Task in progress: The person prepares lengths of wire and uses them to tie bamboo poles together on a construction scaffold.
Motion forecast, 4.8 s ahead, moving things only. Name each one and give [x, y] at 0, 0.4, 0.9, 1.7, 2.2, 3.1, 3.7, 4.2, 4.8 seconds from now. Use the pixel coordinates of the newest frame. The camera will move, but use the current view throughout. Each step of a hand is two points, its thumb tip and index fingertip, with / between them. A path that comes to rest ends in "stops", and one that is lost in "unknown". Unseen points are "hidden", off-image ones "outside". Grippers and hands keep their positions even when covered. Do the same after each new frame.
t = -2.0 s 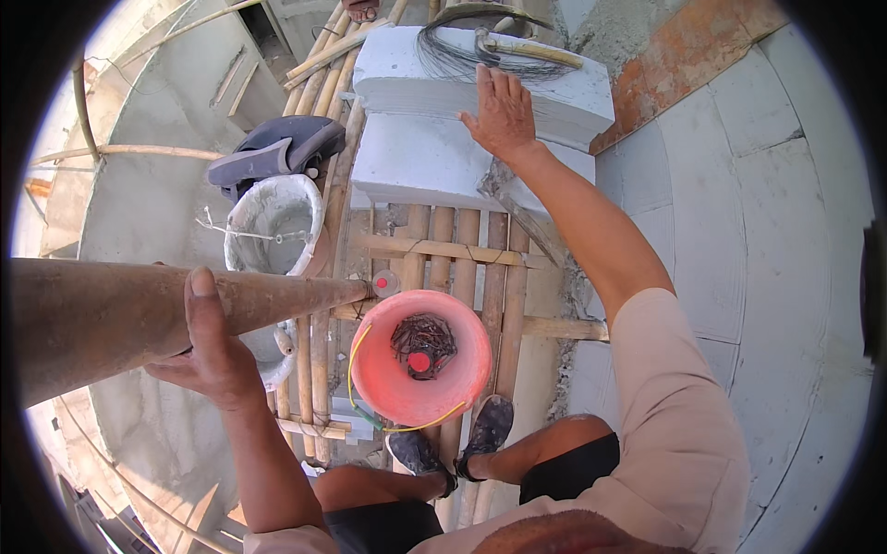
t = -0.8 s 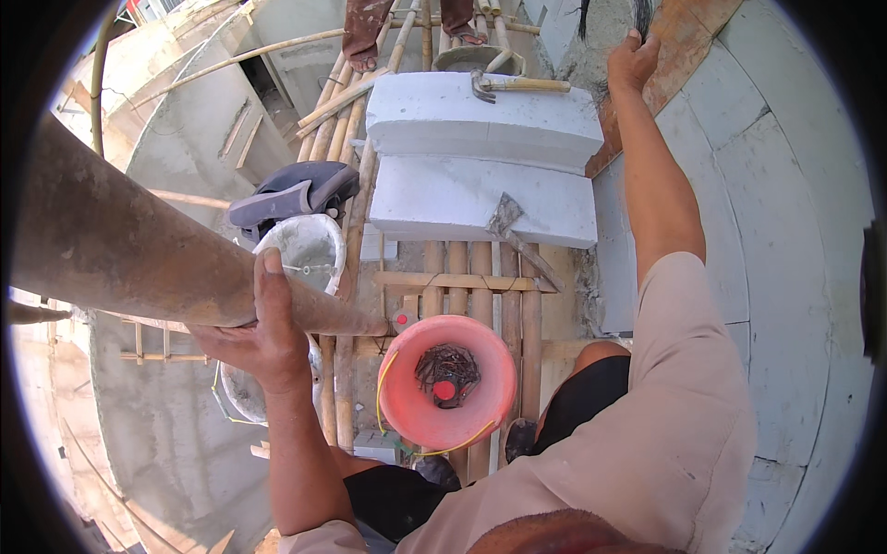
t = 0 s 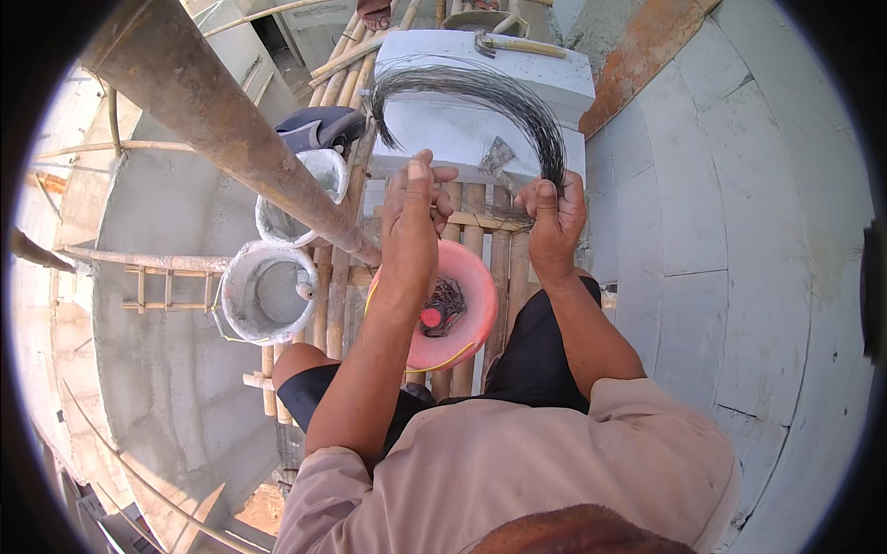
bundle of dark tie wire: [492, 89] [475, 153] [490, 140] [466, 147] [419, 94] [508, 149] [528, 139] stops
length of thin wire strands: hidden hidden hidden [608, 153] [715, 296] [587, 272] [602, 212] [770, 260] [627, 167]
left hand: [419, 165]/[424, 156] [440, 110]/[449, 115] [505, 128]/[500, 126] [437, 87]/[461, 104] [417, 5]/[430, 26] [499, 95]/[519, 94] [509, 142]/[533, 175] [517, 108]/[534, 113] [639, 54]/[655, 63]
right hand: [547, 182]/[539, 177] [547, 208]/[551, 178] [525, 132]/[522, 139] [608, 166]/[589, 166] [711, 302]/[700, 298] [592, 284]/[588, 273] [603, 226]/[594, 214] [764, 265]/[750, 260] [634, 208]/[621, 206]

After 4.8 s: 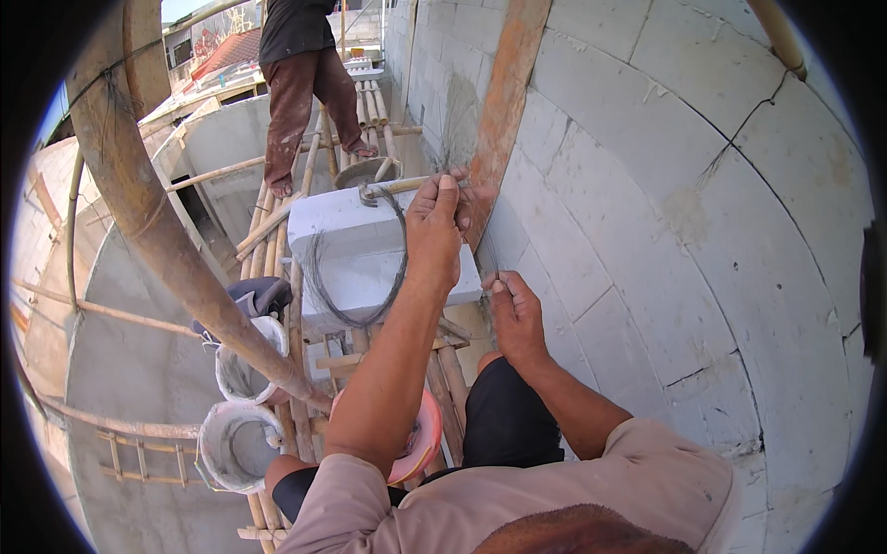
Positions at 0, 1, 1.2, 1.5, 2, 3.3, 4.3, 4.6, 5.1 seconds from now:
length of thin wire strands: [474, 256] [560, 224] [574, 208] [567, 188] [598, 208] [828, 230] hidden hidden hidden
left hand: [450, 174]/[467, 172] [505, 268]/[501, 288] [494, 275]/[487, 295] [484, 254]/[467, 260] [478, 265]/[497, 255] [387, 126]/[406, 111] outside unknown
right hand: [495, 283]/[486, 286] [600, 221]/[598, 217] [637, 190]/[633, 184] [651, 170]/[645, 168] [672, 191]/[666, 191] [804, 282]/[806, 269] unknown

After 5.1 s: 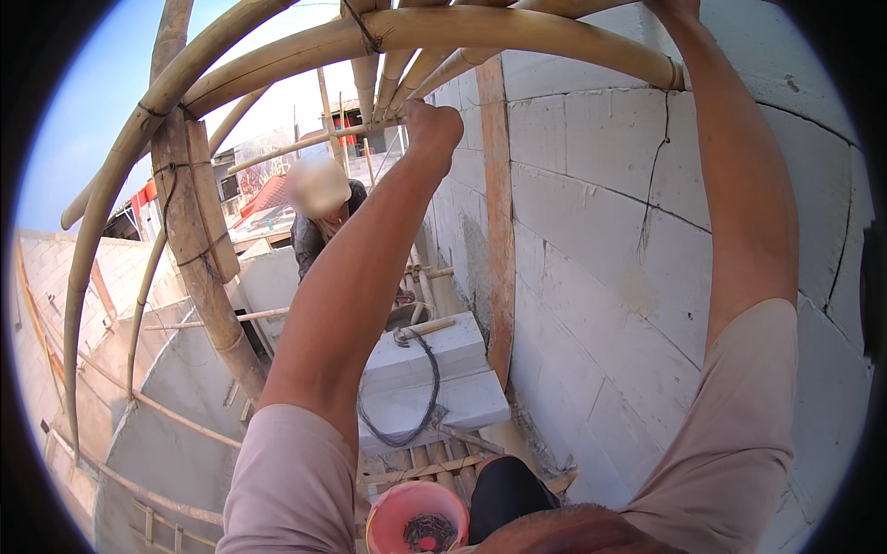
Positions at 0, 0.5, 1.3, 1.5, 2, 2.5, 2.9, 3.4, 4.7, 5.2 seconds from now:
length of thin wire strands: hidden hidden hidden hidden hidden [485, 72] [491, 72] [475, 63] [488, 69] [535, 54]
left hand: [441, 103]/[427, 98] [394, 75]/[394, 67] [447, 63]/[446, 60] [466, 57]/[465, 56] [496, 58]/[491, 49] [381, 85]/[369, 83] [360, 60]/[360, 51] [381, 174]/[380, 182] [414, 106]/[421, 112] [522, 46]/[533, 48]

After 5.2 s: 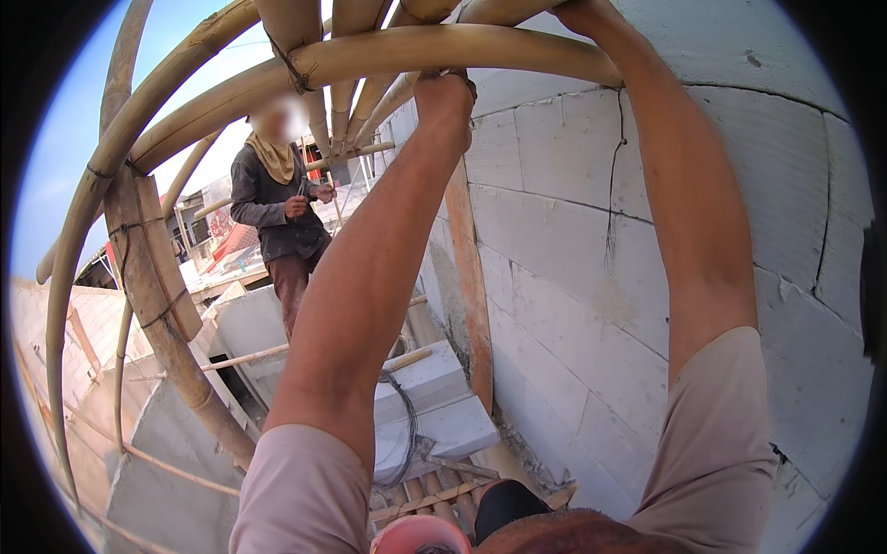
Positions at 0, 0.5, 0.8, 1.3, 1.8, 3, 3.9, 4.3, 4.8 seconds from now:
length of thin wire strands: [474, 74] [542, 49] [536, 65] [519, 78] [517, 74] [517, 71] [517, 63] hidden hidden
metal nail: hidden [487, 136] [494, 132] [496, 143] [491, 135] hidden hidden [245, 469] hidden
left hand: [460, 66]/[471, 67] [489, 82]/[497, 80] [486, 79]/[497, 77] [508, 72]/[509, 81] [508, 79]/[509, 83] [499, 75]/[505, 76] [454, 86]/[462, 82] [241, 450]/[244, 425] unknown
right hand: outside [543, 60]/[533, 61] [533, 67]/[533, 70] [523, 69]/[524, 72] [534, 71]/[528, 70] [534, 65]/[530, 58] [509, 72]/[518, 73] unknown

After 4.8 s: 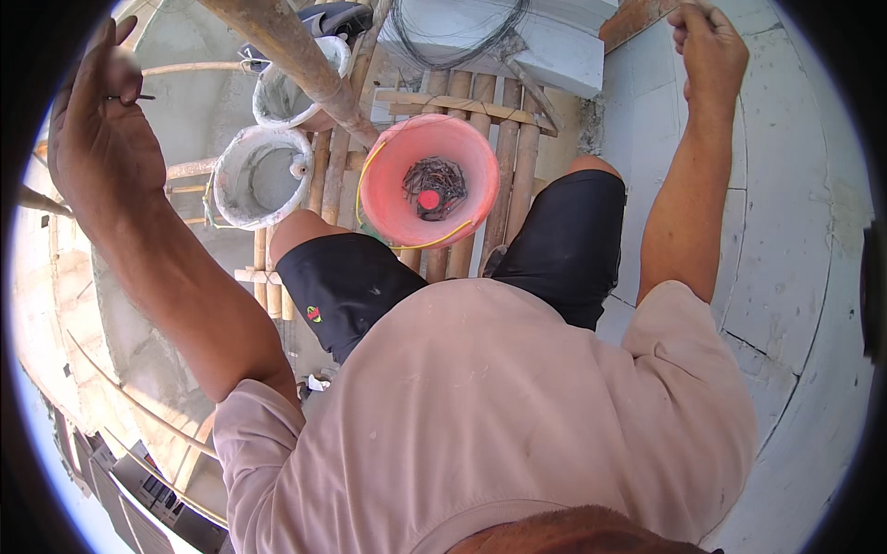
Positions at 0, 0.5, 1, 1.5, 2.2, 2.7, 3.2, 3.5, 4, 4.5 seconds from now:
right hand: [625, 15]/[624, 13] [482, 133]/[494, 124] [482, 130]/[488, 128] [569, 128]/[578, 127] [564, 128]/[571, 132] outside unknown

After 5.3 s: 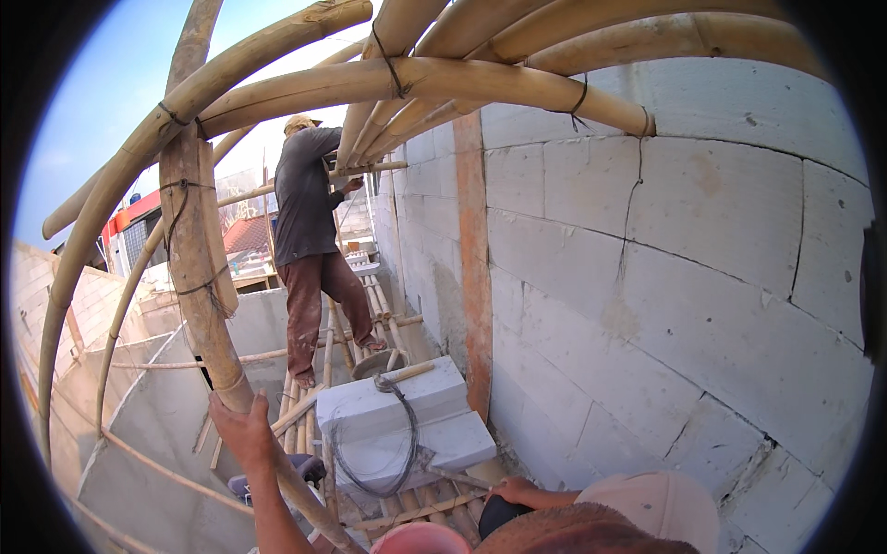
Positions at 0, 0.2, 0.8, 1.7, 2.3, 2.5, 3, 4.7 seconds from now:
bundle of dark tie wire: [410, 461] [410, 461] [410, 461] [410, 461] [419, 450] [418, 448] [410, 442] [403, 467]
length of thin wire strands: hidden hidden hidden hidden [432, 435] [429, 439] [528, 377] [553, 406]
left hand: [262, 392]/[228, 384] [268, 390]/[237, 385] [262, 385]/[228, 379] [247, 400]/[222, 401] [415, 443]/[394, 440] [416, 426]/[406, 431] [380, 402]/[376, 412] [419, 420]/[431, 420]
right hand: [493, 488]/[505, 481] [499, 489]/[512, 482] [489, 486]/[500, 479] [435, 432]/[434, 436] [434, 433]/[431, 433] [429, 440]/[424, 440] [523, 378]/[521, 376] [556, 411]/[552, 408]

